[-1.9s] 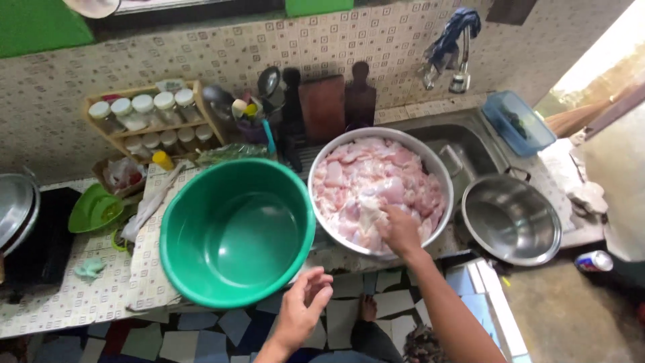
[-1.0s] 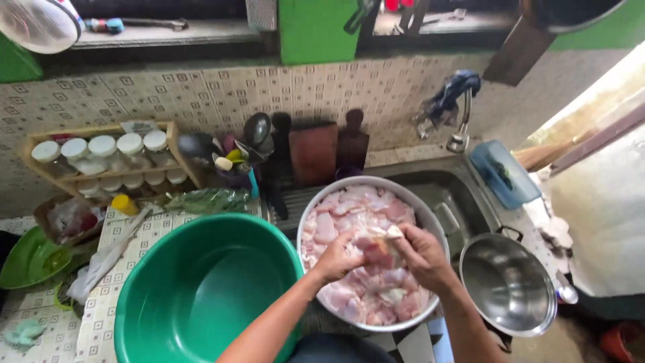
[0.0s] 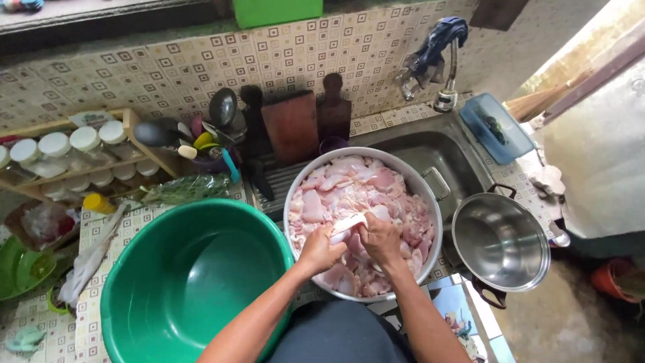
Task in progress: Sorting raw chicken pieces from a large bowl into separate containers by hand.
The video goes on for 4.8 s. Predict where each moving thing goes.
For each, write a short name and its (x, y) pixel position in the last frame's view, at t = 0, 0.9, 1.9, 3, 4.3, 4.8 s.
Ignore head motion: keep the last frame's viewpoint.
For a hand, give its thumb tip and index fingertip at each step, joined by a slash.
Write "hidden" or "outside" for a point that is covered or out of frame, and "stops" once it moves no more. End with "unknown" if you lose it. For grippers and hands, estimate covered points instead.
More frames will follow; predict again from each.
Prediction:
raw chicken thigh: (345, 234) (341, 252) (236, 286) (238, 291) stops
raw chicken drumstick: hidden hidden hidden (341, 229) (332, 253) (218, 280)
piece of chicken skin: hidden (371, 226) (476, 262) stops
piece of chicken skin: hidden hidden hidden hidden (397, 221) (513, 239)
left hand: (345, 247)/(339, 243) (346, 268)/(343, 258) (240, 292)/(229, 285) (340, 247)/(337, 213) (347, 262)/(337, 243) (236, 286)/(221, 266)
right hand: (357, 228)/(366, 231) (385, 216)/(389, 218) (385, 238)/(385, 236) (347, 246)/(342, 224) (409, 214)/(413, 220) (512, 242)/(514, 253)

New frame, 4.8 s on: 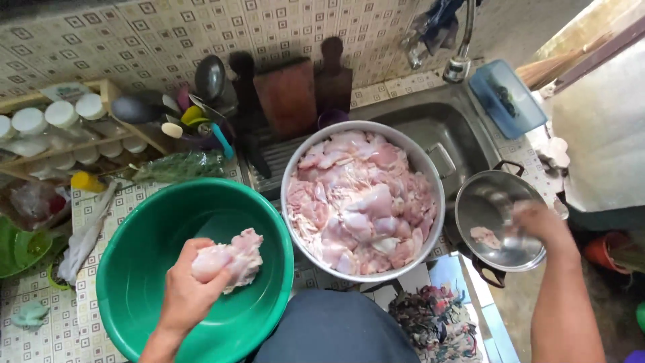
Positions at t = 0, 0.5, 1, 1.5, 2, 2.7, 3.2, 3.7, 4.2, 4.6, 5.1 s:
raw chicken piece: hidden hidden (335, 162) (329, 215) (331, 218) (339, 215) (255, 224) (188, 238) stops
raw chicken piece: hidden hidden hidden hidden hidden hidden hidden (321, 249) (348, 215) (347, 227) (348, 238)
piece of chicken skin: (520, 214) (497, 242) stops
left hand: (232, 267)/(215, 247) (229, 263)/(213, 243) (254, 250)/(244, 238) (330, 212)/(335, 208) (332, 227)/(327, 215) (338, 228)/(346, 209) (254, 238)/(250, 214) (256, 231)/(248, 218) (356, 230)/(349, 213) (352, 239)/(348, 227) (341, 246)/(338, 241)
right hand: (518, 218)/(519, 228) (339, 193)/(337, 180) (339, 156)/(340, 159) (335, 248)/(327, 237) (350, 232)/(348, 218) (353, 223)/(347, 203) (375, 221)/(374, 215) (326, 247)/(314, 240) (361, 207)/(352, 214) (359, 238)/(351, 222) (388, 201)/(390, 212)

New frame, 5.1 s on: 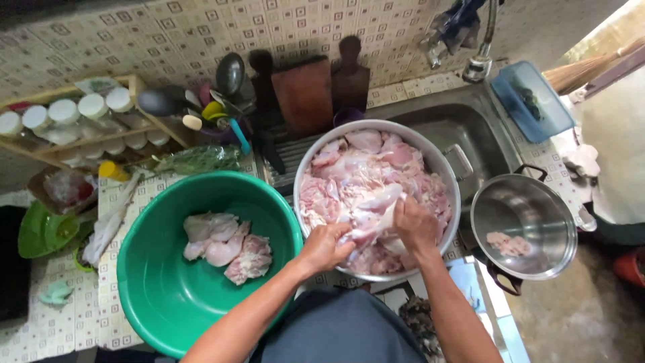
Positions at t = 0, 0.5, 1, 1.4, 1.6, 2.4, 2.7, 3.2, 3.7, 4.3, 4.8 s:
raw chicken piece: (358, 234) (294, 240) (220, 248) (206, 264) stops
small raw chicken piece: hidden hidden (393, 243) (391, 234) (376, 215) (358, 219) (356, 217) (352, 216) (355, 211) (356, 213) (355, 227)
piece of chicken skin: (389, 216) (477, 185) (504, 237) stops
left hand: (351, 242)/(348, 237) (299, 250)/(299, 248) (237, 249)/(225, 232) (333, 241)/(326, 219) (367, 228)/(364, 219) (363, 230)/(361, 231) (359, 224)/(361, 220) (349, 223)/(351, 226) (348, 221)/(350, 226) (356, 225)/(350, 229) (352, 233)/(351, 235)
right hand: (400, 199)/(402, 210) (498, 178)/(493, 185) (419, 242)/(421, 231) (394, 224)/(394, 224) (385, 217)/(380, 214) (362, 217)/(357, 210) (361, 219)/(357, 213) (358, 214)/(352, 212) (367, 206)/(359, 200) (364, 205)/(358, 203) (379, 193)/(378, 191)

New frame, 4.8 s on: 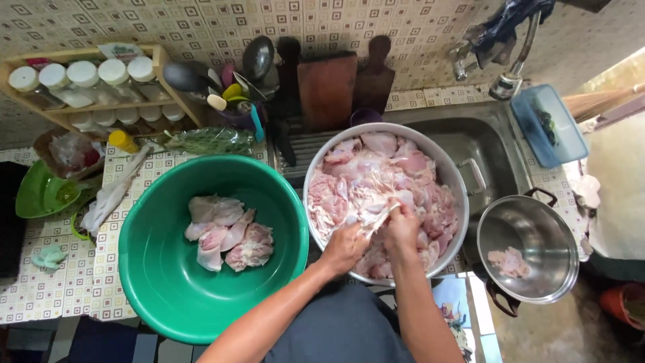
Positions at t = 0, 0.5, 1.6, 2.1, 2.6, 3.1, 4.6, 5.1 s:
small raw chicken piece: (367, 231) (357, 235) (362, 233) (366, 235) (364, 224) (360, 226) (319, 235) (243, 232)
piece of chicken skin: hidden hidden hidden hidden (388, 205) (374, 224) (478, 197) hidden
left hand: (365, 236)/(363, 239) (358, 239)/(358, 238) (362, 236)/(354, 242) (368, 250)/(356, 255) (363, 239)/(357, 242) (363, 236)/(359, 228) (319, 242)/(310, 247) (265, 240)/(247, 221)
right hand: (394, 200)/(393, 198) (437, 194)/(434, 191) (376, 231)/(387, 238) (382, 219)/(389, 226) (402, 205)/(401, 201) (373, 231)/(372, 225) (476, 194)/(482, 212) (479, 239)/(480, 226)

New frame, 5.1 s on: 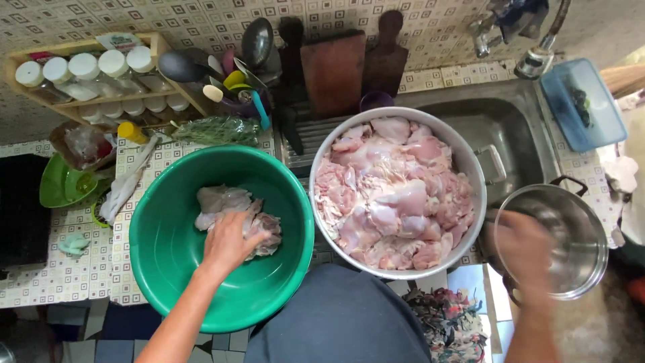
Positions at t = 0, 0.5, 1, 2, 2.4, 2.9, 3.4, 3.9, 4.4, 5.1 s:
small raw chicken piece: (250, 224) (251, 239) stops
large raw chicken drumstick: (338, 200) (331, 200) (383, 217) (378, 214) (375, 216) (382, 214) (375, 208) (374, 217) (365, 213) (371, 217)
left hand: (268, 234)/(251, 214) (308, 215)/(305, 198) (367, 225)/(369, 214) (381, 224)/(371, 225) (380, 229)/(369, 232) (369, 215)/(363, 211) (367, 214)/(369, 205) (368, 229)/(368, 222) (358, 224)/(359, 213) (364, 230)/(360, 237)
right hand: (493, 235)/(495, 220) (345, 205)/(341, 198) (401, 195)/(388, 199) (388, 217)/(395, 220) (398, 194)/(403, 202) (404, 214)/(402, 199) (382, 209)/(389, 209) (394, 202)/(403, 195) (378, 224)/(376, 212) (397, 202)/(403, 209)

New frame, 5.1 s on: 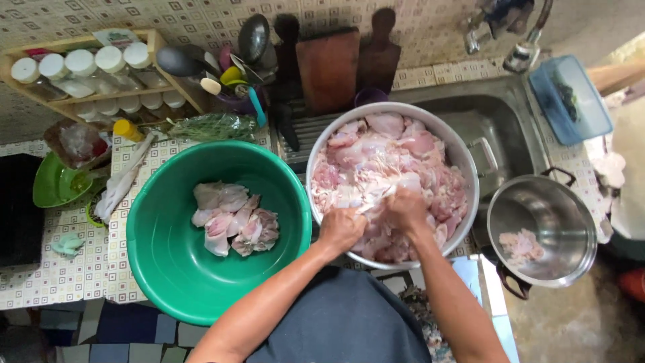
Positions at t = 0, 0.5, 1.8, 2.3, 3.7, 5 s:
large raw chicken drumstick: (365, 208) (375, 196) (375, 207) (360, 207) (263, 220) (228, 228)
strip of chicken skin: hidden (399, 183) (397, 211) (374, 199) (536, 208) (520, 257)
left hand: (359, 220)/(355, 228) (355, 203)/(350, 193) (360, 207)/(358, 200) (368, 209)/(361, 206) (262, 214)/(263, 206) (363, 214)/(368, 209)
right hand: (391, 193)/(397, 201) (417, 195)/(415, 171) (403, 222)/(397, 191) (371, 208)/(373, 204) (552, 213)/(571, 212) (384, 178)/(383, 190)

